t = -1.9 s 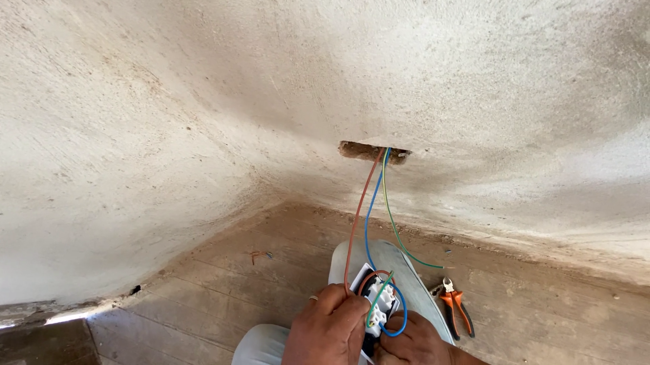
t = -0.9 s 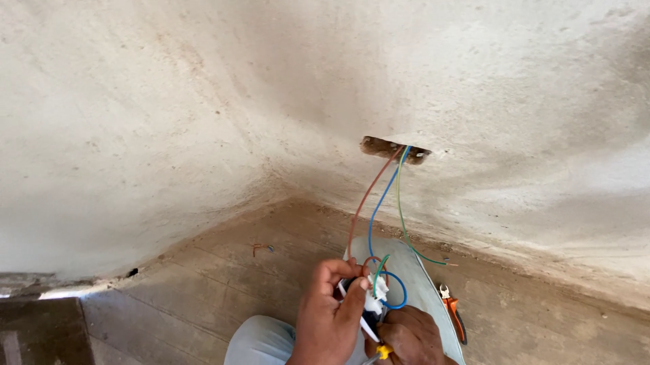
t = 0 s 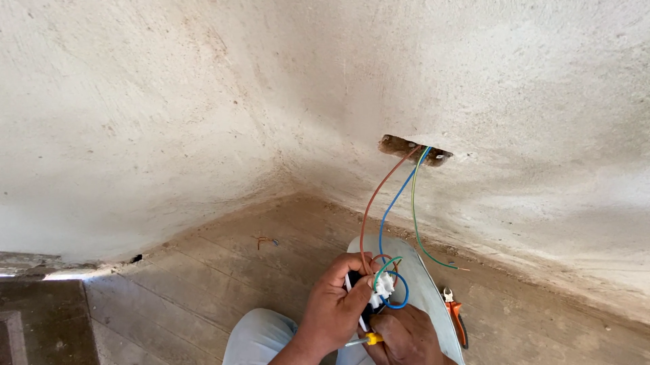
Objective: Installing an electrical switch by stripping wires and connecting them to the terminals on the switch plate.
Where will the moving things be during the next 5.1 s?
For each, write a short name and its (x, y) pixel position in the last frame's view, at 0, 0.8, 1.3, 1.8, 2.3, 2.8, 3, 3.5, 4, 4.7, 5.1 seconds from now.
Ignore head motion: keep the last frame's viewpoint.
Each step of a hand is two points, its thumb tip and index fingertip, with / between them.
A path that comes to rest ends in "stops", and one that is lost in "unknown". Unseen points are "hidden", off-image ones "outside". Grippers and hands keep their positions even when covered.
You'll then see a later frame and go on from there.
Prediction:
white switch plate with jumper wires: (374, 292) (383, 304) (387, 306) (386, 308) (386, 308) (382, 306) (383, 308) (382, 303) stops
yellow-handled screwdriver: (372, 339) (432, 314) (429, 321) (425, 322) (418, 315) (413, 310) (424, 311) (419, 306) (412, 301) (411, 298) (422, 301)
long brown wire: (370, 203) (384, 211) (384, 211) (385, 211) (387, 213) (379, 210) (383, 211) (379, 209) stops
left hand: (373, 284)/(372, 274) (379, 304)/(384, 299) (379, 308)/(385, 305) (381, 310)/(387, 305) (383, 309)/(389, 303) (380, 303)/(388, 296) (386, 304)/(390, 300) (377, 298)/(383, 293) (380, 293)/(387, 288) (376, 294)/(378, 288) (379, 296)/(380, 290)
right hand: (361, 333)/(374, 329) (441, 329)/(437, 311) (435, 331)/(437, 317) (433, 335)/(433, 314) (441, 338)/(427, 309) (422, 313)/(423, 329) (438, 343)/(414, 309) (420, 315)/(411, 304) (423, 310)/(412, 311) (421, 310)/(412, 316) (432, 326)/(410, 297)

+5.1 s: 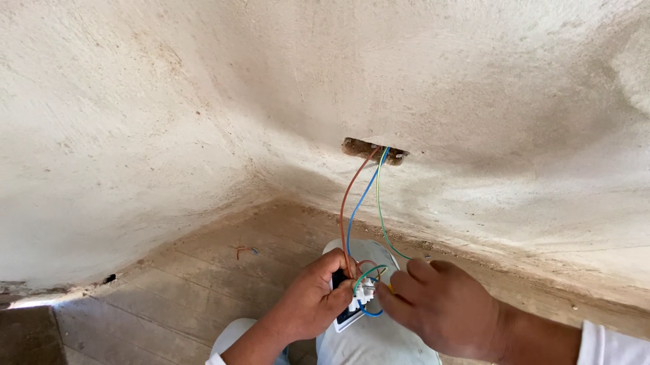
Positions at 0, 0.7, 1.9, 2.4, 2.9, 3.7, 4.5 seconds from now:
yellow-handled screwdriver: (389, 288) (381, 288) (378, 293) (391, 297) (388, 293) (385, 293) (400, 296)
right hand: (400, 311)/(378, 285) (403, 308)/(385, 289) (396, 316)/(376, 294) (396, 303)/(382, 304) (398, 313)/(378, 294) (399, 311)/(379, 292) (402, 315)/(389, 297)

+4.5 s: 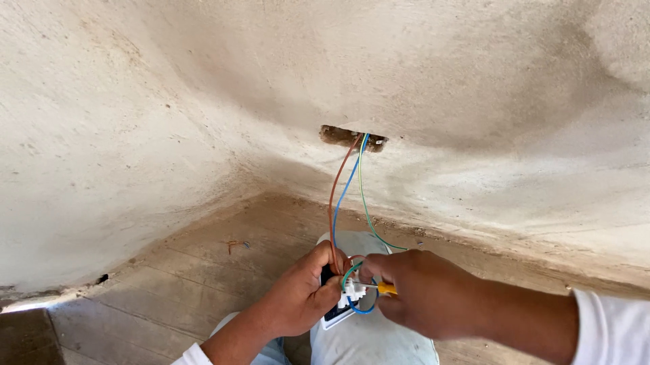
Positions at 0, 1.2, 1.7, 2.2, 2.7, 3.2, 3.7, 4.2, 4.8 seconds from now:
white switch plate with jumper wires: (344, 291) (345, 293) (343, 293) (344, 291) (339, 286) (352, 294) (362, 298) (370, 292) (388, 300)
yellow-handled screwdriver: (385, 288) (373, 288) (369, 288) (373, 288) (380, 284) (396, 285) (406, 285) (410, 282) (410, 268)
long brown wire: (331, 197) (331, 200) (332, 198) (333, 196) (321, 197) (317, 201) (320, 208) (328, 204) (320, 203)
left hand: (339, 284)/(340, 277) (344, 287)/(347, 279) (340, 287)/(337, 279) (341, 285)/(340, 278) (334, 277)/(336, 274) (329, 269)/(336, 268) (340, 281)/(337, 282) (324, 280)/(327, 265) (368, 297)/(366, 286)
right hand: (387, 308)/(374, 289) (390, 309)/(366, 288) (380, 298)/(373, 295) (380, 296)/(370, 303) (387, 295)/(387, 287) (377, 320)/(373, 256) (374, 318)/(377, 265) (379, 316)/(379, 259) (415, 303)/(396, 268)

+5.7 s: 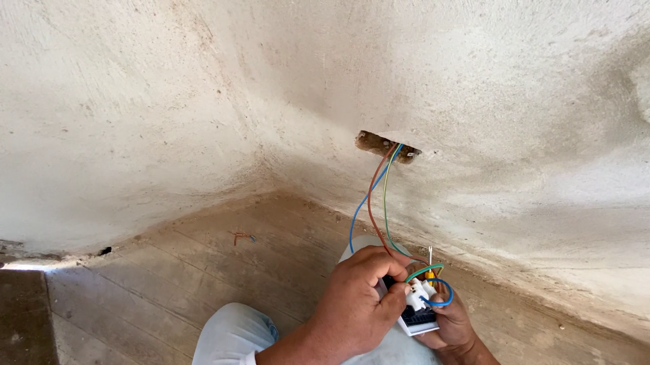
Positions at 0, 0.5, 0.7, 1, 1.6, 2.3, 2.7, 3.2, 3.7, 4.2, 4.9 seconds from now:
white switch plate with jumper wires: (413, 301) (411, 295) (411, 292) (402, 285) (368, 281) (367, 279) (372, 278) (376, 278) (378, 279) (377, 279) (368, 279)
yellow-handled screwdriver: (430, 275) (427, 271) (428, 273) (432, 271) (413, 281) (414, 301) (415, 299) (405, 294) (407, 293) (408, 297) (467, 267)
left hand: (400, 291)/(400, 284) (401, 283)/(398, 277) (404, 276)/(401, 271) (399, 277)/(399, 267) (355, 276)/(362, 256) (374, 276)/(371, 273) (378, 277)/(376, 276) (379, 278)/(379, 277) (380, 278)/(381, 279) (379, 280)/(378, 277) (370, 277)/(368, 272)
right hand: (432, 300)/(411, 279) (426, 294)/(406, 274) (424, 295)/(408, 278) (418, 293)/(410, 261) (385, 305)/(396, 252) (416, 312)/(409, 295) (416, 308)/(407, 293) (413, 303)/(414, 301) (414, 304)/(418, 300) (412, 306)/(421, 304) (448, 269)/(453, 260)

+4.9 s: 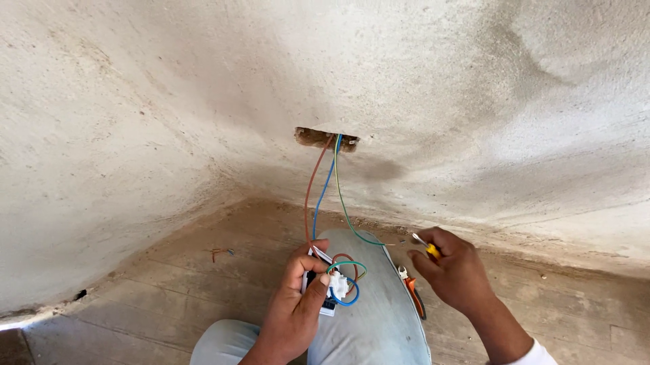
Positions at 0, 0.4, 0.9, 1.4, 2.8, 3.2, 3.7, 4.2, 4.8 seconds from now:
yellow-handled screwdriver: (432, 249) (396, 243) (376, 237) (371, 232) (404, 272) (406, 270) (405, 273) (378, 266) (345, 257)
long green-yellow wire: (341, 200) (341, 200) (340, 197) (337, 187) (341, 200) (342, 201) (339, 203) (314, 210) (283, 211)
left hand: (328, 281)/(327, 276) (319, 290)/(321, 268) (328, 298)/(329, 277) (347, 308)/(340, 282) (356, 313)/(345, 281) (355, 314)/(346, 284) (356, 315)/(345, 284) (351, 313)/(333, 275) (334, 306)/(325, 268)
right hand: (414, 254)/(418, 244) (384, 254)/(385, 237) (372, 247)/(376, 239) (373, 242)/(379, 239) (385, 287)/(386, 285) (387, 286)/(387, 282) (387, 288)/(387, 285) (365, 282)/(365, 280) (339, 274)/(339, 272)

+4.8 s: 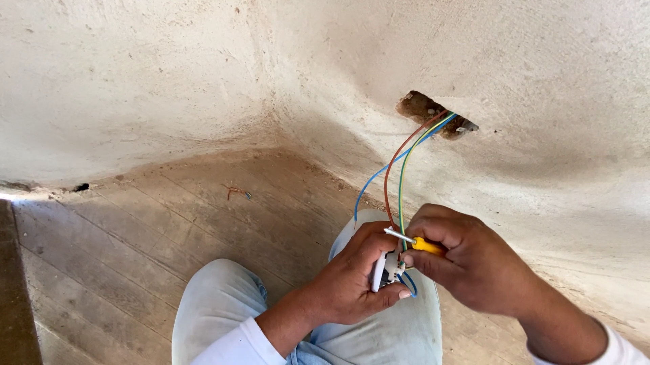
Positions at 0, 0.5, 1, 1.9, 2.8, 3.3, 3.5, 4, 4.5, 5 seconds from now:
white switch plate with jumper wires: (386, 268) (381, 259) (379, 261) (366, 255) (378, 259) (383, 255) (381, 258) (397, 249) (411, 197) (411, 197)
yellow-handled screwdriver: (421, 244) (423, 237) (442, 248) (419, 216) (408, 219) (408, 219) (421, 204) (428, 230) (394, 257) (408, 286)
long green-yellow wire: (401, 177) (404, 174) (434, 176) (424, 164) (404, 164) (397, 161) (393, 157) (396, 167) stops
left hand: (405, 293)/(403, 250) (407, 279)/(392, 241) (400, 262)/(393, 241) (392, 268)/(369, 222) (407, 275)/(379, 233) (398, 254)/(390, 229) (384, 248)/(382, 227) (376, 246)/(377, 226) (370, 250)/(378, 221) (387, 264)/(411, 244)
right hand: (408, 259)/(409, 257) (409, 250)/(412, 252) (415, 252)/(417, 250) (396, 230)/(408, 238) (396, 233)/(414, 245) (394, 236)/(409, 246) (406, 220)/(410, 227) (418, 241)/(420, 253) (387, 268)/(383, 258) (394, 292)/(403, 290)

